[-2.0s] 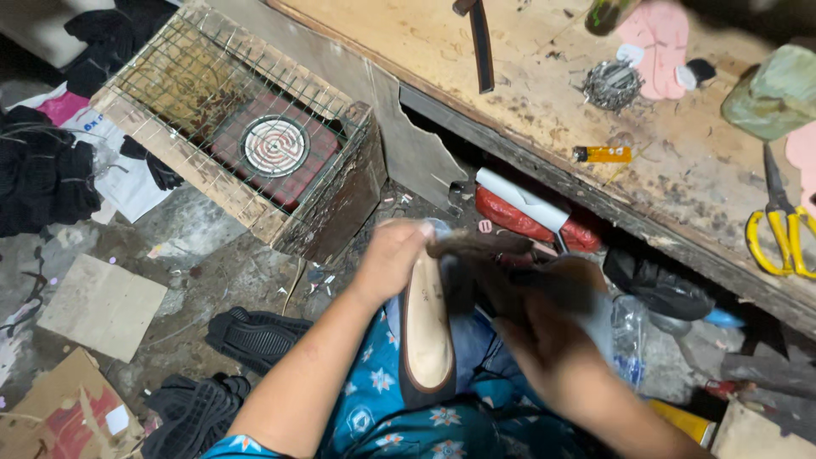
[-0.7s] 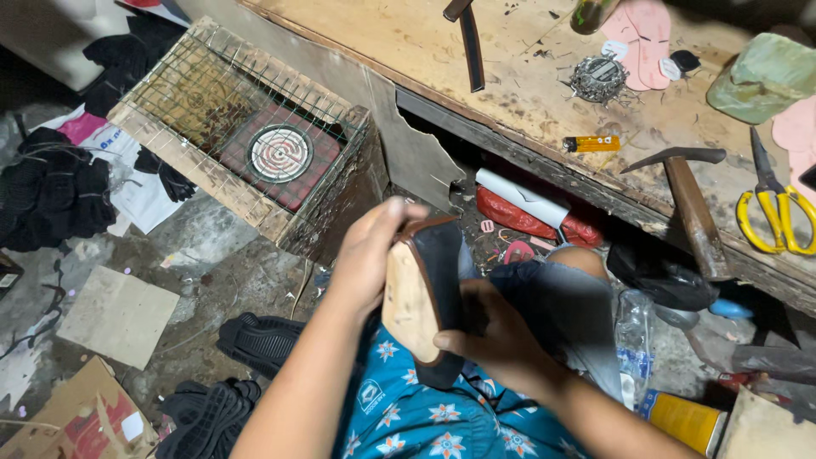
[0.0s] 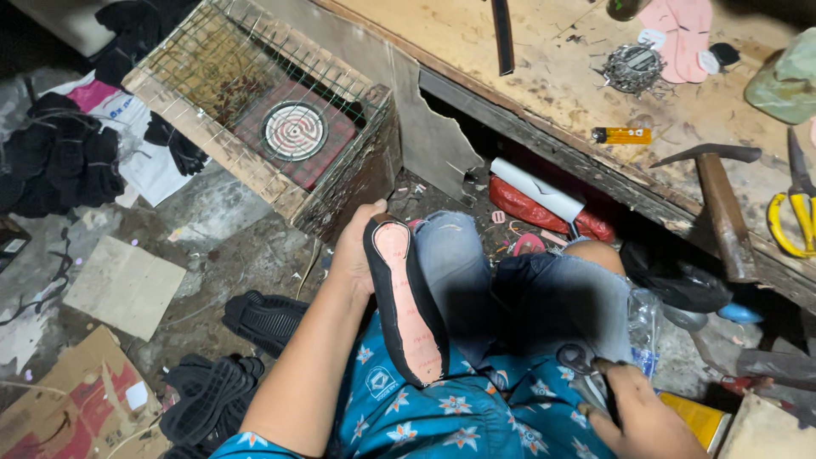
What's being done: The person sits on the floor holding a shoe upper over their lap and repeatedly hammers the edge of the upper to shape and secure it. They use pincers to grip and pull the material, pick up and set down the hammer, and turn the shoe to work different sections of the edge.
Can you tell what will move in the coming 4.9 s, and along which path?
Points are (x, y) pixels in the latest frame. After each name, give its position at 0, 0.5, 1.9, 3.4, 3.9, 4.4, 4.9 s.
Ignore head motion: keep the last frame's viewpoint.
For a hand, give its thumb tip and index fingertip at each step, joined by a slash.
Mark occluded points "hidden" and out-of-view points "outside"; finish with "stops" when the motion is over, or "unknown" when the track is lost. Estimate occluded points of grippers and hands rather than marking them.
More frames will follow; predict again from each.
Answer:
black shoe upper on a last: (405, 300) (416, 242) (425, 238) (432, 260) (449, 253) (205, 228) (259, 208)
metal pincers: (589, 382) (452, 316) (450, 304) (520, 236) (492, 257) (596, 269) (634, 296)
left hand: (379, 201)/(380, 224) (409, 161)/(418, 187) (420, 181)/(433, 205) (424, 215)/(424, 181) (441, 296)/(460, 248) (240, 228)/(215, 234) (287, 220)/(233, 196)
right hand: (587, 408)/(599, 357) (450, 309)/(419, 304) (447, 275)/(414, 282) (501, 216)/(495, 206) (464, 270)/(463, 243) (583, 283)/(601, 255) (616, 300)/(647, 294)

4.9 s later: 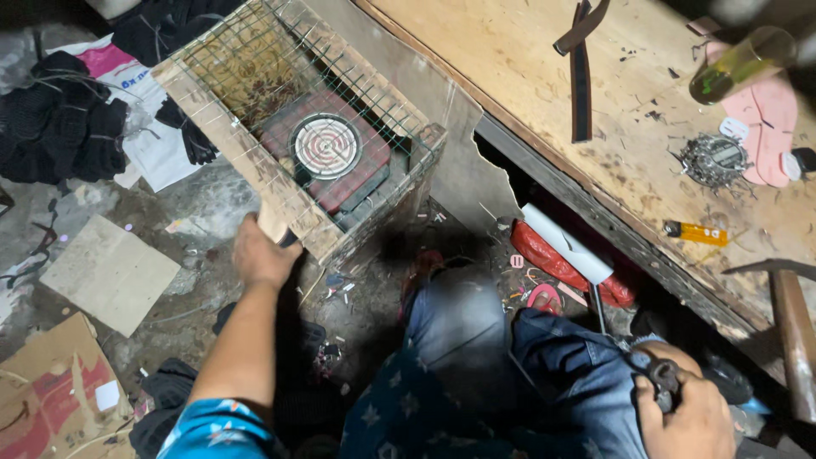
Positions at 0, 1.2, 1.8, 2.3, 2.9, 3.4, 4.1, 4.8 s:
black shoe upper on a last: (275, 226) (301, 158) (300, 153) (252, 216) (424, 277) (477, 334) (528, 366) (551, 364)
metal pincers: (664, 386) (675, 407) (676, 409) (667, 390) (487, 324) (518, 343) (554, 409) (532, 376)
left hand: (303, 242)/(250, 209) (299, 181)/(280, 193) (319, 184)/(292, 186) (291, 221)/(248, 211) (439, 352)/(423, 268) (469, 273)/(491, 272) (537, 318)/(530, 323) (561, 374)/(575, 342)
right hand: (640, 383)/(674, 382) (644, 387)/(684, 395) (643, 394)/(680, 398) (636, 384)/(665, 376) (456, 353)/(467, 301) (492, 362)/(504, 324) (547, 444)/(542, 390) (525, 402)/(539, 388)

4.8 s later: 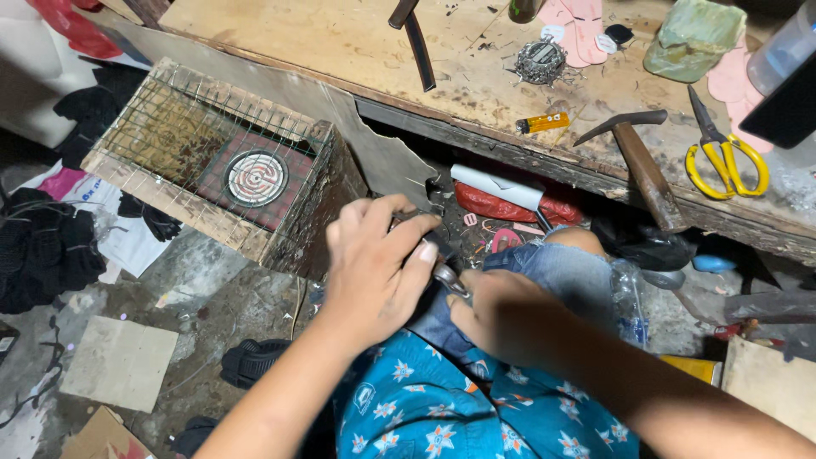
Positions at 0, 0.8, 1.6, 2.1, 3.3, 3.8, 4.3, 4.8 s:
black shoe upper on a last: (418, 249) (411, 266) (406, 275) (407, 281) (397, 278) (396, 279) (457, 256) (459, 255)
metal pincers: (455, 284) (447, 293) (429, 291) (422, 290) (397, 299) (382, 311) (420, 290) (423, 292)
left hand: (427, 252)/(431, 225) (409, 276)/(407, 245) (410, 285)/(402, 255) (404, 290)/(407, 261) (389, 291)/(393, 272) (380, 299)/(386, 281) (402, 278)/(412, 252) (407, 279)/(413, 252)
right hand: (453, 306)/(467, 294) (434, 312)/(438, 278) (436, 313)/(446, 286) (431, 315)/(447, 299) (407, 326)/(426, 327) (399, 326)/(418, 317) (426, 317)/(432, 305) (437, 316)/(443, 307)

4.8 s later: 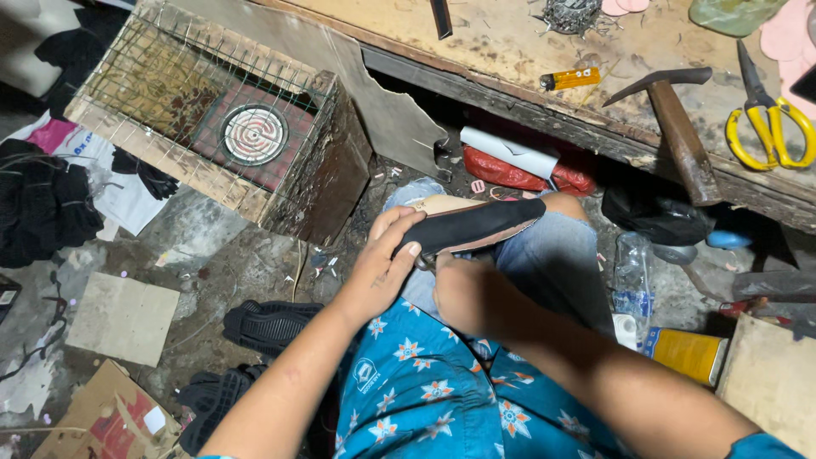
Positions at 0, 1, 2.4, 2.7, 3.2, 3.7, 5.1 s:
black shoe upper on a last: (469, 224) (474, 224) (497, 232) (489, 233) (500, 234) (484, 233) (489, 279)
wooden-handled hammer: (680, 129) (680, 129) (678, 115) (565, 236) (486, 237) (517, 184) (669, 129)
metal pincers: (433, 264) (445, 259) (564, 333) (564, 333) (564, 333) (564, 333) (562, 303)
left hand: (413, 248)/(421, 220) (421, 250)/(424, 217) (452, 266)/(448, 207) (452, 264)/(447, 210) (453, 264)/(451, 211) (458, 265)/(456, 213) (522, 237)/(535, 216)
right hand: (442, 286)/(449, 277) (443, 284)/(446, 268) (648, 145)/(678, 125) (549, 275)/(542, 244) (484, 271)/(498, 248) (522, 232)/(510, 194) (551, 301)/(533, 285)

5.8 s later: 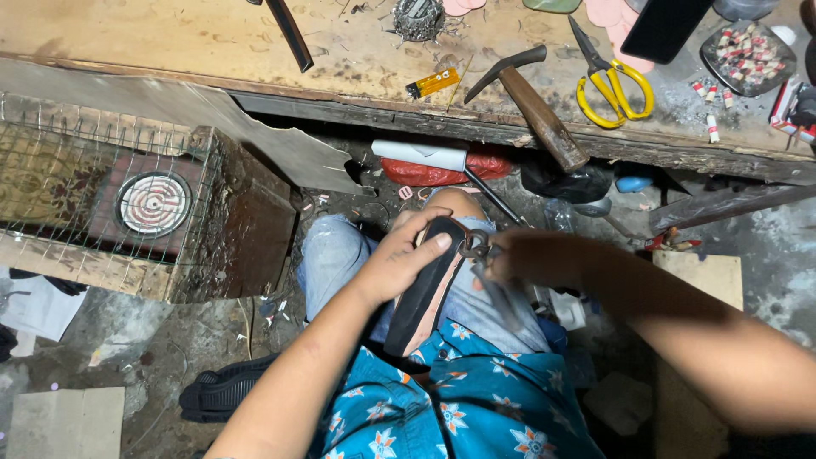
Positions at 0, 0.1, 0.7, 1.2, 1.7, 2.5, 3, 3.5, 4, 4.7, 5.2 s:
black shoe upper on a last: (425, 288) (427, 290) (424, 293) (429, 292) (428, 293) (411, 298) (406, 312) (388, 312) (415, 256) (382, 257) (382, 256)
wooden-handled hammer: (535, 108) (535, 108) (535, 108) (535, 108) (535, 108) (535, 108) (535, 108) (535, 108) (527, 99) (522, 228) (498, 232)
metal pincers: (491, 274) (486, 254) (473, 251) (478, 251) (479, 253) (450, 302) (442, 317) (492, 340) (496, 334) stops
left hand: (447, 241)/(449, 212) (450, 247)/(450, 211) (449, 253)/(453, 214) (459, 254)/(464, 225) (462, 252)/(469, 230) (426, 304)/(423, 268) (420, 314)/(414, 289) (392, 287)/(383, 258) (434, 268)/(452, 204) (445, 270)/(437, 221) (443, 264)/(432, 213)
right hand: (487, 278)/(488, 278) (494, 274)/(499, 265) (483, 265)/(487, 259) (492, 265)/(499, 264) (491, 266)/(498, 264) (463, 325)/(474, 308) (464, 344)/(470, 321) (500, 362)/(470, 313) (519, 130)/(545, 85) (517, 248)/(512, 262) (493, 256)/(504, 244)

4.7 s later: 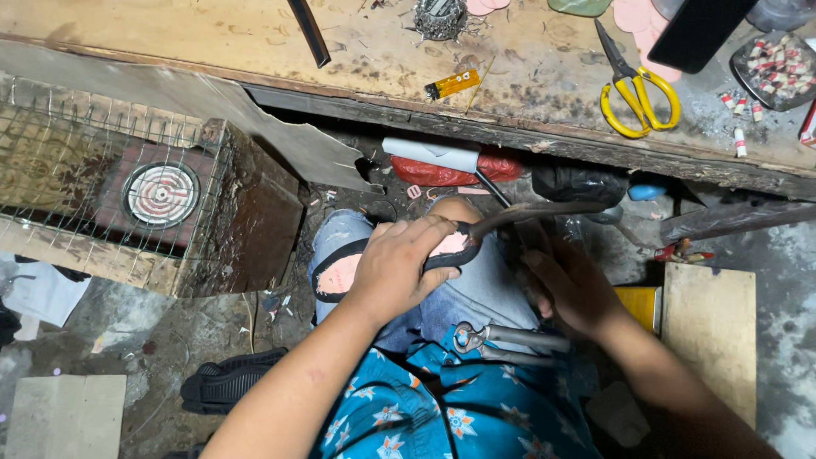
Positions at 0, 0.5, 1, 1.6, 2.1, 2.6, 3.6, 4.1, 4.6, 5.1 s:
black shoe upper on a last: (393, 260) (393, 259) (392, 259) (391, 263) (394, 265) (389, 263) (391, 259) (402, 235) (375, 241) (370, 258)
wooden-handled hammer: (535, 236) (512, 239) (508, 233) (513, 232) (590, 221) (475, 247) (604, 225) (592, 224) (458, 256) (503, 237)
left hand: (456, 276)/(450, 225) (454, 269)/(445, 217) (454, 272)/(449, 220) (458, 274)/(438, 226) (457, 279)/(434, 224) (454, 275)/(425, 203) (452, 274)/(436, 217) (442, 258)/(418, 197) (411, 263)/(374, 204) (407, 277)/(365, 221)
right hand: (529, 255)/(523, 269) (505, 263)/(515, 251) (515, 266)/(539, 248) (523, 263)/(529, 242) (519, 274)/(508, 233) (489, 273)/(501, 256) (553, 274)/(554, 272) (576, 267)/(588, 219) (500, 299)/(489, 263) (518, 281)/(519, 229)

